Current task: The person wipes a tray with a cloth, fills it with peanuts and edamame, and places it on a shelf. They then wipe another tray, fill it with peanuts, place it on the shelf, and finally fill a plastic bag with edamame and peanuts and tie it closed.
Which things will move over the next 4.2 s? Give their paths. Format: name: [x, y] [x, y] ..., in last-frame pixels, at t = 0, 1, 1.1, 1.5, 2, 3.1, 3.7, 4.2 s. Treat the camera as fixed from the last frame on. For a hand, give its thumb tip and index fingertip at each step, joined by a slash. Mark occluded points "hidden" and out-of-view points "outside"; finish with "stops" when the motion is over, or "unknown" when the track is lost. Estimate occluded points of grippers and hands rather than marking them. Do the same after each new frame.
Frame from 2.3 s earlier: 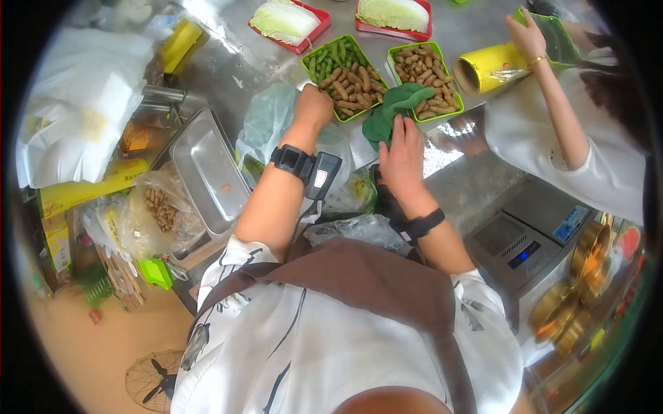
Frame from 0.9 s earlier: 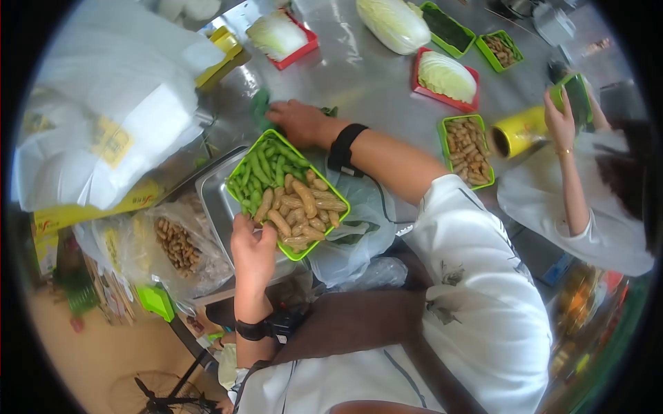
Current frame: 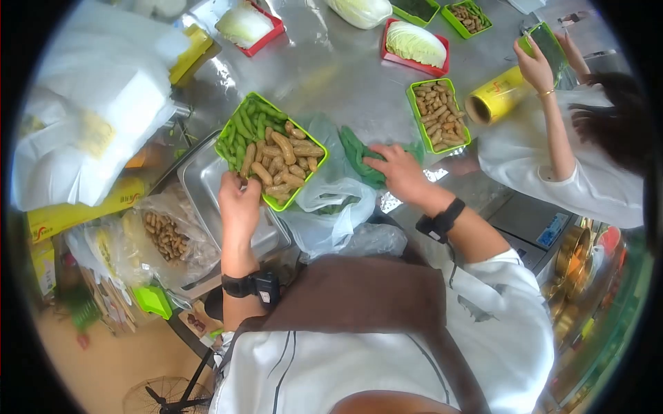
green tray of edamame and peanuts: [271, 151] [260, 162] [258, 164] [257, 171] [298, 149] [306, 83] [315, 77] [315, 77]
green cloth: [371, 157] [366, 72] [351, 52] [262, 92] [378, 133] [409, 136] stops
left hand: [253, 178]/[251, 173] [243, 192]/[237, 185] [243, 193]/[236, 185] [241, 200]/[236, 196] [277, 175]/[272, 166] [293, 96]/[290, 98] [445, 129]/[414, 99] [458, 118]/[426, 90]
right hand: [390, 174]/[367, 161] [366, 75]/[372, 68] [345, 59]/[355, 50] [276, 93]/[275, 91] [381, 150]/[380, 129] [452, 143]/[457, 146] [466, 122]/[476, 105] [466, 120]/[464, 108]

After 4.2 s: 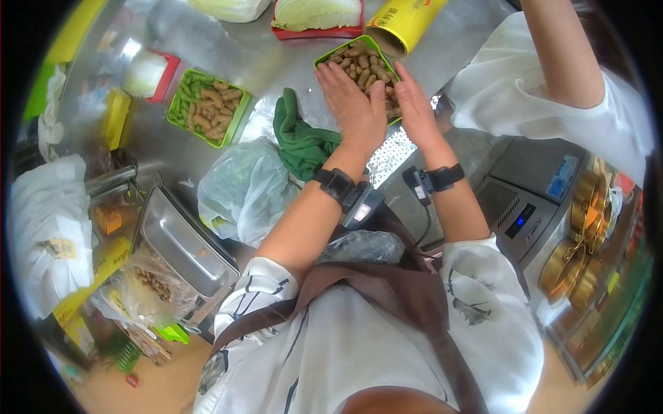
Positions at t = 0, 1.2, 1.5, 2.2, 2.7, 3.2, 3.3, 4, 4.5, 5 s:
green tray of peanuts: [363, 77] [354, 75] [300, 83] [282, 103] [270, 108] [307, 96] [311, 96] [315, 78] stops
green cloth: [302, 140] [302, 140] [302, 140] [313, 63] [309, 72] [370, 131] [386, 101] stops
red tray with napa cabbage: [318, 14] [318, 14] [318, 14] [318, 14] [318, 14] [318, 14] [318, 14] [316, 9] [302, 3] [131, 129]
left hand: [385, 85]/[332, 64] [344, 106]/[329, 76] [282, 122]/[261, 94] [264, 153]/[245, 115] [253, 157]/[233, 122] [290, 128]/[269, 104] [295, 125]/[277, 104] [281, 28]/[270, 31] [255, 29]/[250, 20] [122, 178]/[112, 178]
right hand: [399, 83]/[399, 66] [402, 93]/[398, 77] [374, 100]/[368, 79] [314, 69]/[283, 75] [316, 82]/[309, 63] [389, 135]/[383, 109] [404, 115]/[401, 88] [356, 11]/[360, 1] [351, 8]/outside [146, 120]/[146, 114]

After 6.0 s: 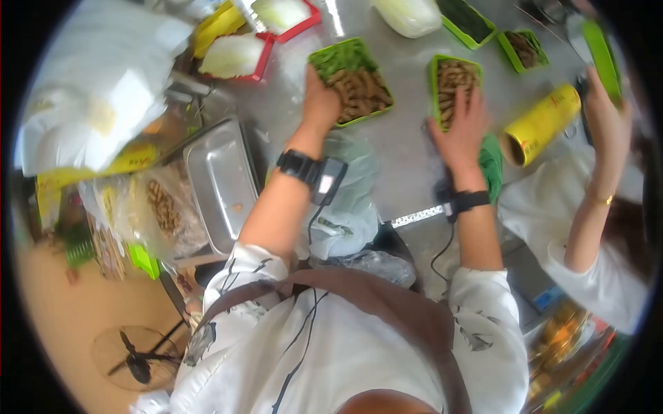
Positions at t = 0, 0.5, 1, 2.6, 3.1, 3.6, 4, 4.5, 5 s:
green tray of peanuts: [457, 91] [473, 80] stops
green cloth: [491, 166] [491, 166] [491, 166] [491, 166] [491, 166] [473, 175] [348, 357] [369, 272] [329, 208]
plastic bag of edamame: [342, 202] [342, 202] [344, 169] [325, 200] stops
lime green plastic tray: [145, 260] [145, 260] [145, 260] [145, 266] [154, 296] [181, 249] [298, 188] [300, 172] [316, 194]
left hand: [337, 83]/[328, 59] [276, 221]/[260, 182] [280, 231]/[279, 202] [147, 285]/[152, 280] [163, 302]/[170, 294] [215, 299]/[239, 281] [353, 306]/[363, 276] [278, 234]/[306, 220] [280, 238]/[283, 219]
right hand: [432, 119]/[461, 89] [345, 229]/[339, 192] [363, 123]/[356, 108] [227, 226]/[224, 213] [418, 185]/[446, 164] [484, 165]/[491, 155] [342, 357]/[353, 364] [365, 245]/[360, 213] [326, 232]/[320, 224]

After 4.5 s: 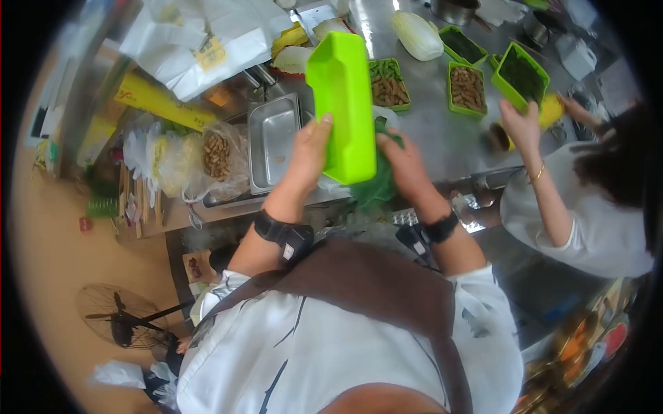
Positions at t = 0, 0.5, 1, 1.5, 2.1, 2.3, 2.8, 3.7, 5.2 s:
green cloth: [381, 171] [357, 75] [303, 142] [289, 92] [279, 145] [300, 131] [377, 141] hidden [399, 153]
lime green plastic tray: [343, 106] [336, 121] [310, 120] [279, 131] [253, 109] [280, 108] [231, 153] [184, 180] [157, 222]
left hand: [328, 119]/[344, 122] [330, 116]/[331, 118] [298, 118]/[297, 119] [271, 117]/[273, 120] [254, 112]/[259, 118] [275, 126]/[278, 130] [217, 161]/[229, 163] [187, 188]/[198, 178] [151, 231]/[159, 224]
right hand: [379, 137]/[377, 129] [359, 95]/[359, 71] [300, 174]/[290, 167] [308, 108]/[301, 97] [278, 126]/[282, 112] [271, 129]/[273, 115] [398, 110]/[400, 99] [223, 190]/[204, 184] [215, 176]/[208, 171]

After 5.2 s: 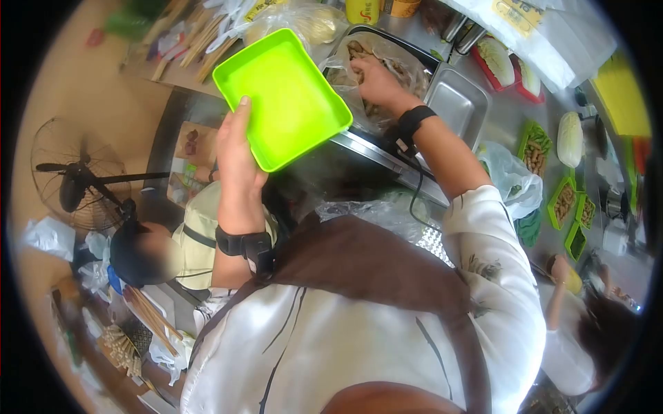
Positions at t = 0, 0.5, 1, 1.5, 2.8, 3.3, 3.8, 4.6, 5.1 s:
lime green plastic tray: [282, 98] [343, 95] [353, 94] [314, 95] [289, 99] [336, 86] [305, 88] [337, 77] [355, 79]
handful of peanuts: [359, 60] [404, 47] [355, 93] [314, 90] [292, 94] [339, 81] [307, 85] [337, 73] hidden
handful of peanuts: hidden hidden hidden hidden hidden hidden hidden [427, 47] [348, 63]
left hand: [243, 101]/[258, 95] [321, 86]/[329, 88] [321, 80]/[342, 81] [281, 89]/[300, 88] [253, 95]/[276, 88] [302, 79]/[323, 80] [275, 90]/[295, 90] [300, 70]/[319, 71] [326, 68]/[348, 63]
right hand: [356, 85]/[350, 70] [396, 19]/[392, 11] [348, 54]/[348, 51] [382, 59]/[386, 46] [412, 21]/[417, 19] [342, 77]/[337, 66] [360, 72]/[357, 56] [407, 40]/[411, 35] [348, 95]/[342, 58]

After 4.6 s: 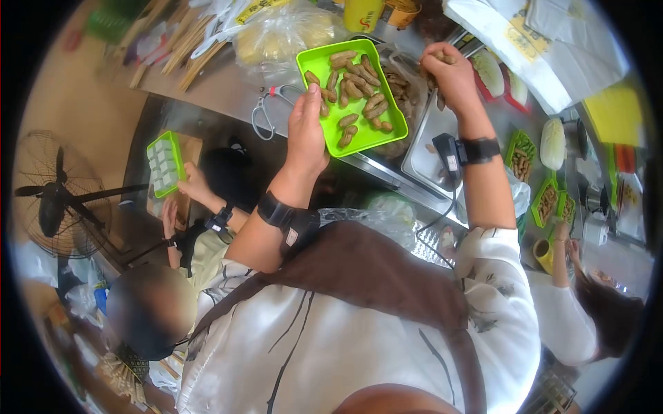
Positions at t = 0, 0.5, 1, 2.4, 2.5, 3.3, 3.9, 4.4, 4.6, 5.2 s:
lime green plastic tray: [352, 97] [366, 98] [332, 124] [333, 110] [351, 109] [377, 124] [343, 114] [316, 101] [335, 101] [369, 93]
handful of peanuts: [439, 68] [370, 86] hidden hidden hidden hidden hidden hidden hidden hidden
left hand: [313, 88]/[331, 89] [337, 86]/[358, 79] [296, 115]/[313, 112] [300, 101]/[318, 99] [315, 99]/[333, 98] [344, 103]/[365, 106] [308, 103]/[330, 103] [279, 93]/[300, 91] [298, 92]/[319, 92] [346, 74]/[367, 77]
right hand: [420, 60]/[423, 54] [368, 120]/[363, 80] [372, 86]/[374, 71] [397, 62]/[399, 57] [386, 67]/[393, 55] [398, 97]/[383, 84] [372, 97]/[369, 78] [375, 89]/[376, 75] [392, 72]/[390, 70] [374, 100]/[374, 90]

